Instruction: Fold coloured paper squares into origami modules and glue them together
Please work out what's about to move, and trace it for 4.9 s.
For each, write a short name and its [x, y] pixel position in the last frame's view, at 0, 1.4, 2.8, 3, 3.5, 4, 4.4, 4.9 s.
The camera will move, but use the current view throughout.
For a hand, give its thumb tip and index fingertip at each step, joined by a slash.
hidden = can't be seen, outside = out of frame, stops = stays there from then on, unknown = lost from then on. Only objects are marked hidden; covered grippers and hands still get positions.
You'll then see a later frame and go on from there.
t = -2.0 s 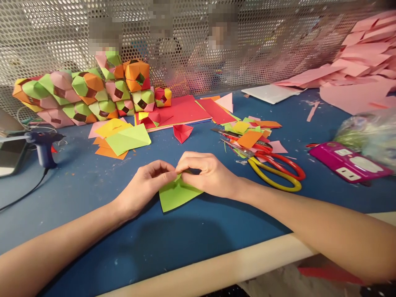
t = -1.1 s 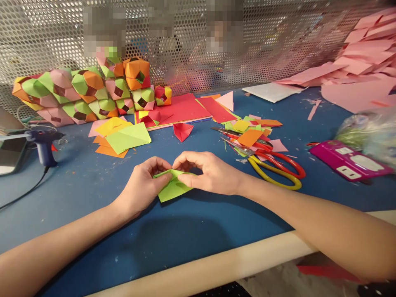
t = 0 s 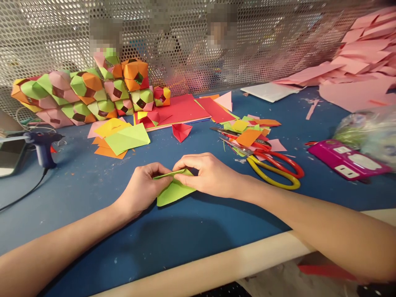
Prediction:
green origami paper: [174, 189] [176, 188] [178, 184] [177, 192] [177, 194] [174, 193] [170, 177] [173, 179]
left hand: [174, 177]/[174, 181] [174, 176]/[172, 180] [168, 173]/[174, 172] [173, 177]/[174, 183] [172, 178]/[173, 183] [172, 176]/[173, 180] [166, 169]/[162, 174] [163, 170]/[159, 176]
right hand: [178, 174]/[178, 179] [177, 173]/[174, 177] [181, 170]/[178, 174] [180, 174]/[178, 180] [180, 173]/[176, 178] [179, 171]/[174, 175] [177, 158]/[177, 154] [177, 167]/[180, 165]

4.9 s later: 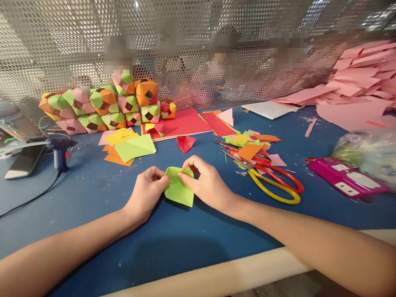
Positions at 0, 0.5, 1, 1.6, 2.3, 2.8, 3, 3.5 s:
green origami paper: [179, 186] [178, 190] [178, 186] [177, 187] [181, 192] [183, 200] [182, 203] [180, 200]
left hand: [170, 178]/[165, 183] [170, 179]/[165, 183] [168, 179]/[164, 184] [168, 178]/[164, 182] [174, 181]/[169, 185] [175, 186]/[169, 188] [176, 188]/[170, 190] [174, 185]/[169, 186]
right hand: [183, 175]/[185, 173] [186, 179]/[182, 181] [184, 171]/[184, 173] [182, 177]/[181, 179] [181, 177]/[181, 180] [179, 180]/[179, 181] stops

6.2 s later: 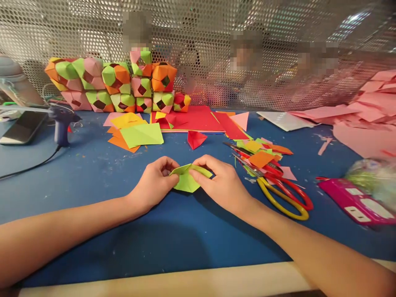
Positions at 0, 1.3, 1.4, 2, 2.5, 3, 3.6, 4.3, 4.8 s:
green origami paper: [187, 178] [181, 180] [181, 180] [183, 177] [182, 181] [183, 183] [187, 190] [182, 180] [183, 173]
left hand: [178, 177]/[179, 174] [181, 178]/[179, 179] [181, 177]/[179, 179] [181, 178]/[178, 179] [180, 178]/[178, 180] [182, 179]/[179, 180] [185, 181]/[179, 188] [182, 171]/[181, 171] [181, 164]/[184, 165]
right hand: [194, 170]/[194, 172] [187, 175]/[184, 171] [187, 174]/[184, 174] [192, 163]/[181, 171] [185, 172]/[187, 174] [186, 173]/[192, 178] [190, 174]/[186, 179] [193, 169]/[188, 174] [191, 166]/[192, 172]

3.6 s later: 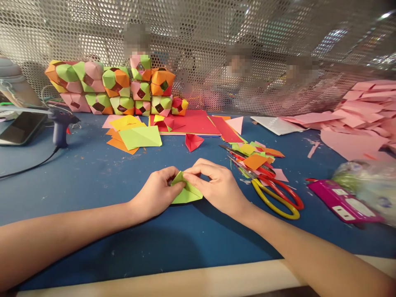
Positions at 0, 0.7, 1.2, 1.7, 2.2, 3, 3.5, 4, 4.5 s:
green origami paper: [185, 191] [181, 181] [182, 175] [181, 176] [182, 178] [185, 182] [184, 185] [184, 188] [187, 194]
left hand: [183, 182]/[178, 189] [180, 173]/[180, 172] [180, 165]/[182, 167] [179, 163]/[185, 171] [180, 164]/[186, 172] [183, 170]/[187, 177] [186, 173]/[187, 177] [187, 174]/[188, 180] [189, 177]/[188, 188]
right hand: [188, 175]/[184, 180] [191, 170]/[186, 175] [189, 167]/[190, 174] [189, 166]/[185, 170] [187, 168]/[184, 170] [189, 170]/[190, 176] [188, 172]/[193, 179] [187, 172]/[184, 174] [188, 171]/[188, 179]

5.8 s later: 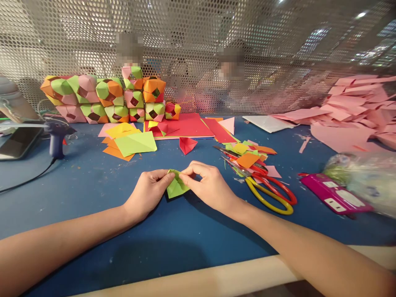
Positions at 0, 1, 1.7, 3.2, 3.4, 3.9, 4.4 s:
left hand: [175, 174]/[182, 178] [176, 174]/[181, 174] [171, 170]/[172, 173] [174, 173]/[172, 176] [174, 175]/[172, 175] [172, 180]/[173, 177] [171, 183]/[172, 179]

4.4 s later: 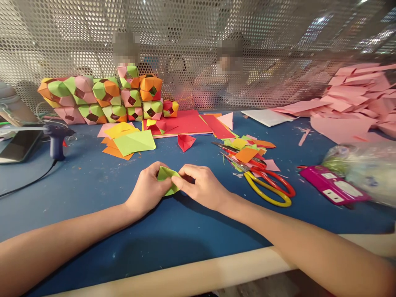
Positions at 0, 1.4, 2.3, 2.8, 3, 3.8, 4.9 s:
green origami paper: [170, 180] [159, 164] [163, 171] [172, 178] [169, 180] [170, 180] [165, 174]
red folded origami module: [186, 142] [172, 174] [170, 170] [174, 171] [172, 175] [174, 176] [166, 170]
left hand: [170, 180]/[171, 177] [165, 168]/[173, 161] [169, 170]/[173, 165] [172, 171]/[173, 165] [169, 171]/[172, 169] [172, 173]/[173, 177] [167, 167]/[166, 164]
right hand: [177, 175]/[186, 185] [178, 166]/[182, 167] [177, 166]/[186, 171] [177, 167]/[181, 173] [174, 171]/[177, 172] [176, 168]/[181, 175] [174, 168]/[181, 178]

